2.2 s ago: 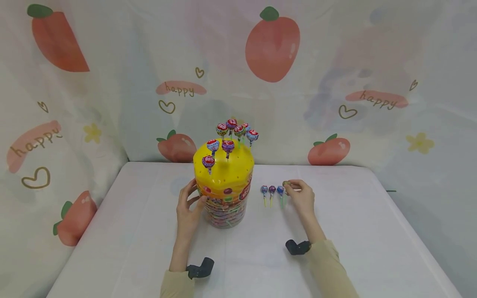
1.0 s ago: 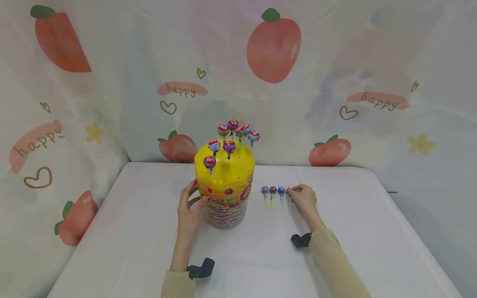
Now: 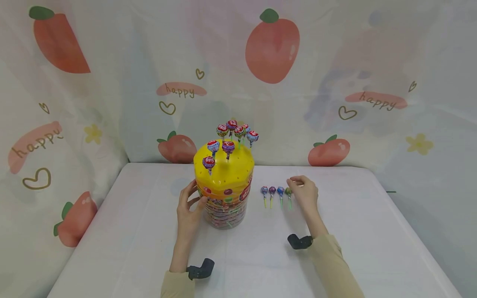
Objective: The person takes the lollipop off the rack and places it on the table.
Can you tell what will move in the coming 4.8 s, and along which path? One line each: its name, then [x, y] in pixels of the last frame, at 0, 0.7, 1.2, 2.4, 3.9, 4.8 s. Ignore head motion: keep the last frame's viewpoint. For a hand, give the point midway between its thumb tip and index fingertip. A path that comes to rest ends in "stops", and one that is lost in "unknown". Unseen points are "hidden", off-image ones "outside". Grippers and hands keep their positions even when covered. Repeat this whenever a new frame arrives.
purple lollipop: [228, 147] [228, 147] [228, 147] [228, 147] [239, 144] [264, 163]
right hand: [298, 179] [290, 163] [281, 155] [239, 150] [248, 144] [273, 162]

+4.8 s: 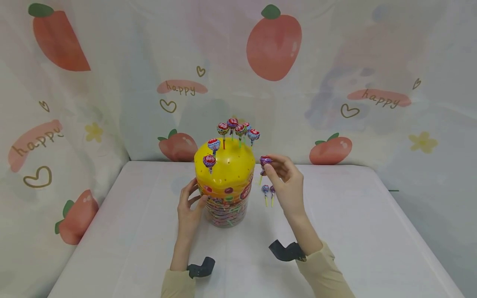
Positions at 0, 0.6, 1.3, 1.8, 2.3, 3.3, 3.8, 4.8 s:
purple lollipop: [265, 161] [287, 173] [298, 183] [298, 188] [298, 190] stops
right hand: [274, 161] [295, 171] [306, 181] [307, 186] [307, 188] [311, 188] [309, 181] [294, 155]

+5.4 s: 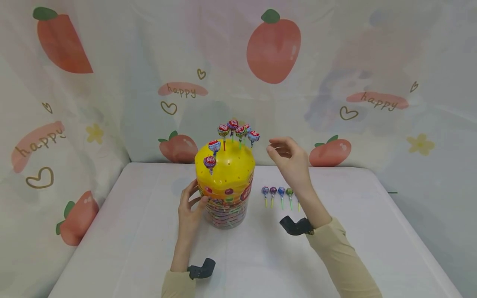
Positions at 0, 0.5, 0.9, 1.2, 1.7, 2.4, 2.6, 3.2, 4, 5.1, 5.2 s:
blue lollipop with yellow stick: [254, 137] [254, 137] [253, 135] [253, 134] [255, 131] [271, 143] [276, 150] [294, 168] [306, 183] [306, 193] [305, 193]
right hand: [277, 144] [262, 139] [260, 137] [261, 136] [264, 132] [278, 144] [283, 150] [301, 167] [314, 181] [315, 193] [315, 193]

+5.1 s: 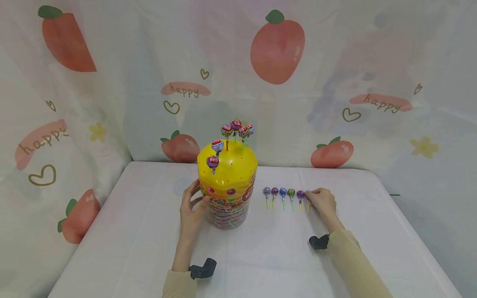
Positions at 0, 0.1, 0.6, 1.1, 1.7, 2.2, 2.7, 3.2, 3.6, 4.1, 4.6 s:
right hand: [317, 194] [317, 194] [319, 193] [319, 184] [308, 170] [296, 159] [282, 146] [262, 135] [254, 133] [253, 131] [257, 129]

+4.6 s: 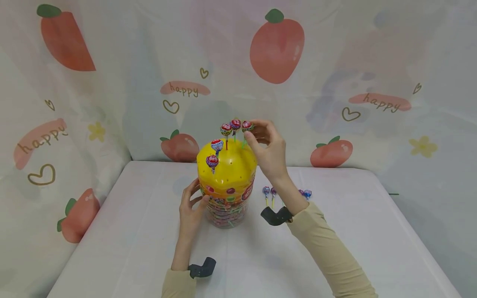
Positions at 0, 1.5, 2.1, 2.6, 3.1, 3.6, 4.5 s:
green lollipop: [247, 126] [275, 168] [275, 189] [272, 203] [269, 208] [268, 211] [264, 212]
right hand: [256, 128] [282, 168] [282, 189] [280, 201] [279, 206] [278, 210] [281, 203]

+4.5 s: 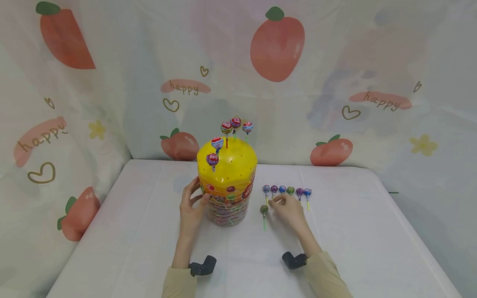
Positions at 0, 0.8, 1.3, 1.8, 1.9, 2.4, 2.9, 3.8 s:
right hand: [281, 201] [278, 182] [276, 162] [267, 145] [266, 141] [259, 131] [257, 127] [259, 122]

